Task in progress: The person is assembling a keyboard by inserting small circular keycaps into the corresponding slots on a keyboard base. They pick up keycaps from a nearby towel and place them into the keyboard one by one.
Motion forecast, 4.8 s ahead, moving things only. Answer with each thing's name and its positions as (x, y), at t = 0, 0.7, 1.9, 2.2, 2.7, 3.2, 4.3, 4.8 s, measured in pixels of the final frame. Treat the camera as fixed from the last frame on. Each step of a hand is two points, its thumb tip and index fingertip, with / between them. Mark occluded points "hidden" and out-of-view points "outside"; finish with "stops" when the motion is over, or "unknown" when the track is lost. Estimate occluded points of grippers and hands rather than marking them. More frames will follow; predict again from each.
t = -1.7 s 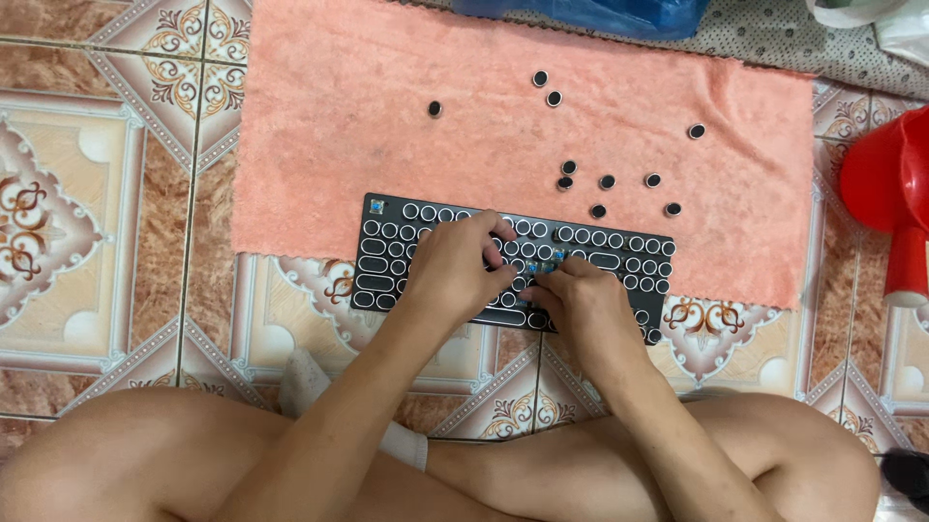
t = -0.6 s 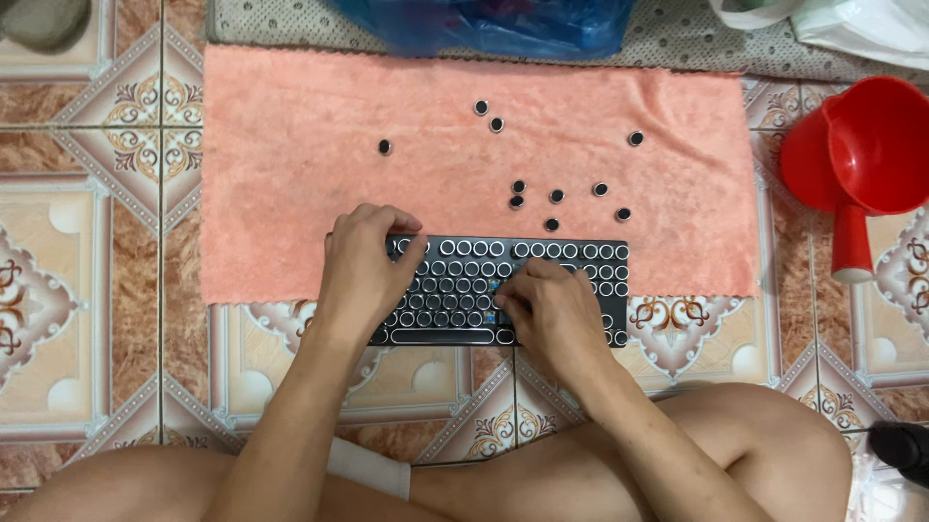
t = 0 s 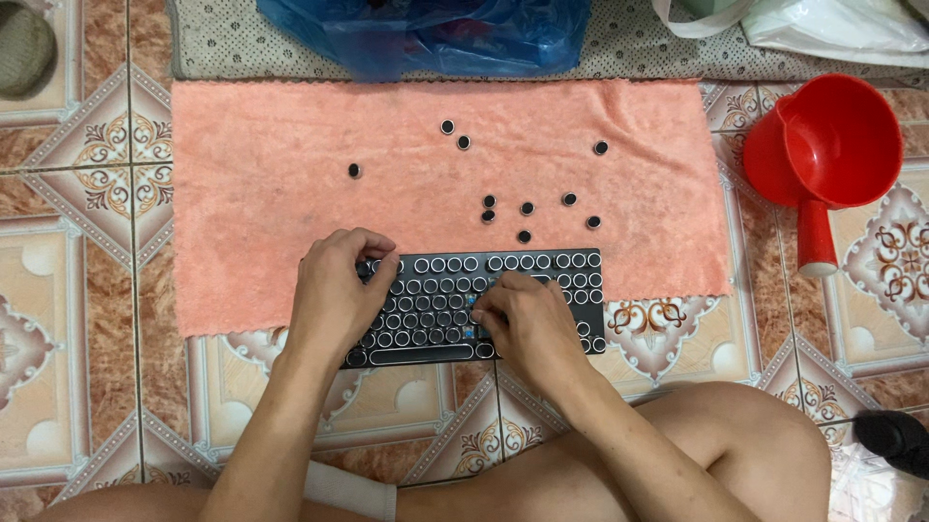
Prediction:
round black keycap: (569, 199) (570, 194) (462, 302) stops
round black keycap: (592, 222) (592, 222) (592, 222) (592, 222) (592, 222) (593, 222) (482, 299) (485, 299)
left hand: (397, 259)/(392, 249) (396, 259)/(394, 249) (453, 297)/(452, 269) (450, 296)/(452, 268) (451, 289)/(448, 269) (450, 299)/(449, 257) (437, 290)/(441, 253) (415, 261)/(430, 245)
right hand: (480, 316)/(476, 317) (570, 209)/(569, 196) (467, 316)/(471, 319) (481, 316)/(476, 313) (645, 239)/(639, 224) (576, 231)/(598, 219) (495, 311)/(484, 311) (494, 313)/(489, 310)

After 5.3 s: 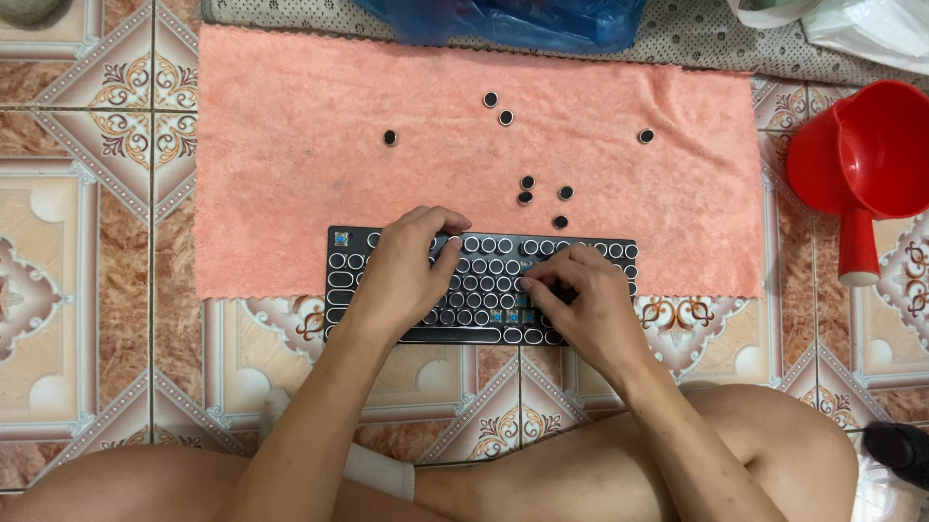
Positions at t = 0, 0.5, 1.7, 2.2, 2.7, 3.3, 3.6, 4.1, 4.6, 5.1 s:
round black keycap: (505, 117) (505, 117) (505, 117) (505, 117) (505, 117) (505, 117) (508, 113) (517, 310) (499, 313) hidden
left hand: (456, 242)/(469, 225) (457, 243)/(471, 226) (459, 247)/(474, 231) (460, 247)/(473, 233) (461, 249)/(473, 233) (462, 242)/(475, 227) (459, 241)/(473, 225) (481, 295)/(485, 245) (489, 319)/(501, 248) (490, 320)/(500, 239)
right hand: (528, 282)/(526, 277) (524, 286)/(522, 284) (524, 285)/(521, 286) (524, 286)/(524, 285) (524, 286)/(526, 285) (505, 127)/(509, 92) (487, 116)/(481, 102) (522, 323)/(515, 304) (506, 324)/(505, 311) (535, 321)/(531, 310)

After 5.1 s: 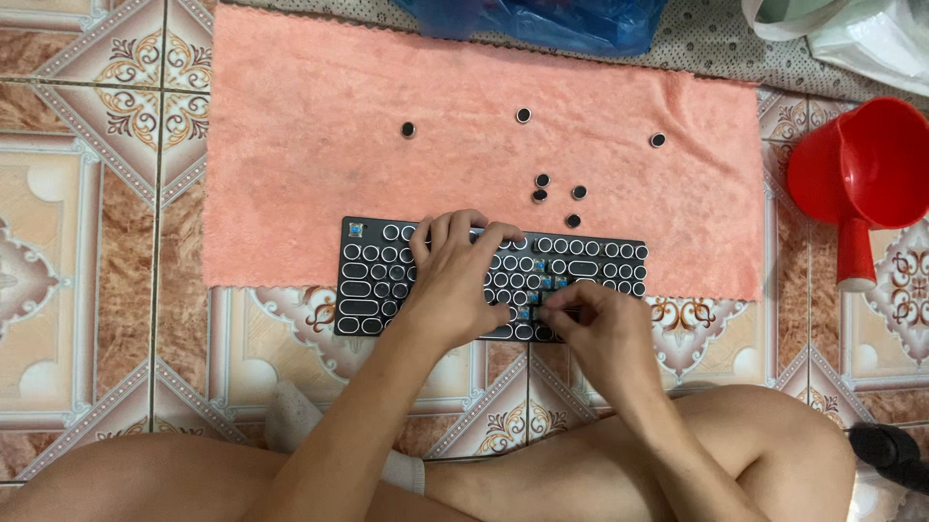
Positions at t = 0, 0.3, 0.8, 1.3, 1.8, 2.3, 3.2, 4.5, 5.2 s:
round black keycap: (578, 191) (578, 191) (578, 191) (578, 191) (578, 191) (583, 192) (529, 313) stops
left hand: (503, 315)/(516, 235) (501, 314)/(516, 236) (512, 315)/(506, 237) (510, 318)/(515, 233) (509, 316)/(511, 227) (507, 315)/(510, 220) (498, 324)/(509, 227) (517, 324)/(514, 226) (524, 321)/(516, 223)
right hand: (547, 318)/(544, 306) (568, 311)/(565, 298) (451, 158)/(435, 128) (637, 198)/(627, 181) (590, 228)/(592, 210) (573, 200)/(580, 189) (536, 315)/(528, 307) stops

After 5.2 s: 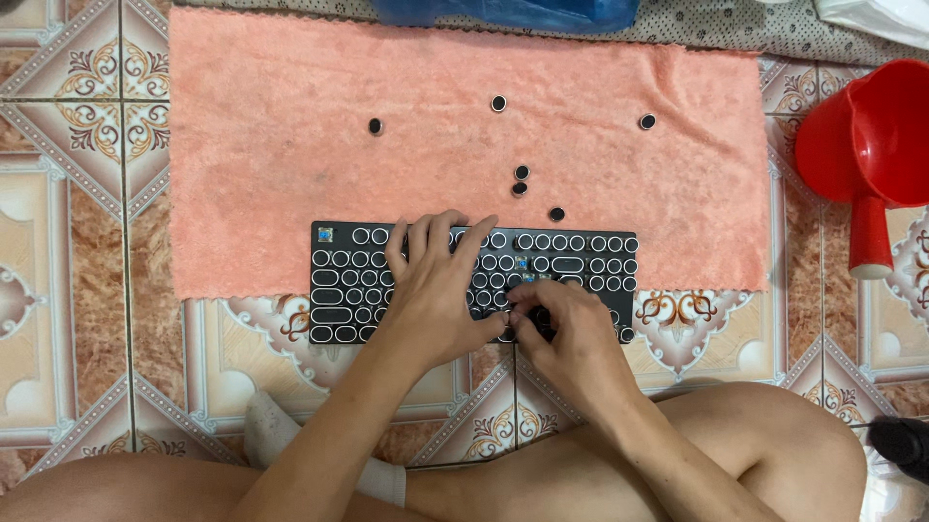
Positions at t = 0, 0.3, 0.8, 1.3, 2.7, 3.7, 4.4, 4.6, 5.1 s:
round black keycap: (521, 173) (521, 173) (521, 173) (521, 173) (525, 301) (530, 302) (529, 308) stops
left hand: (504, 323)/(492, 220) (504, 318)/(492, 220) (504, 318)/(491, 217) (512, 326)/(490, 223) (491, 344)/(493, 226) (518, 324)/(495, 228) stops
right hand: (519, 318)/(506, 305) (517, 320)/(512, 315) (516, 322)/(511, 316) (537, 284)/(527, 273) (531, 323)/(523, 306) (540, 313)/(532, 298) (533, 315)/(528, 308) (537, 316)/(533, 310) (536, 323)/(530, 313)

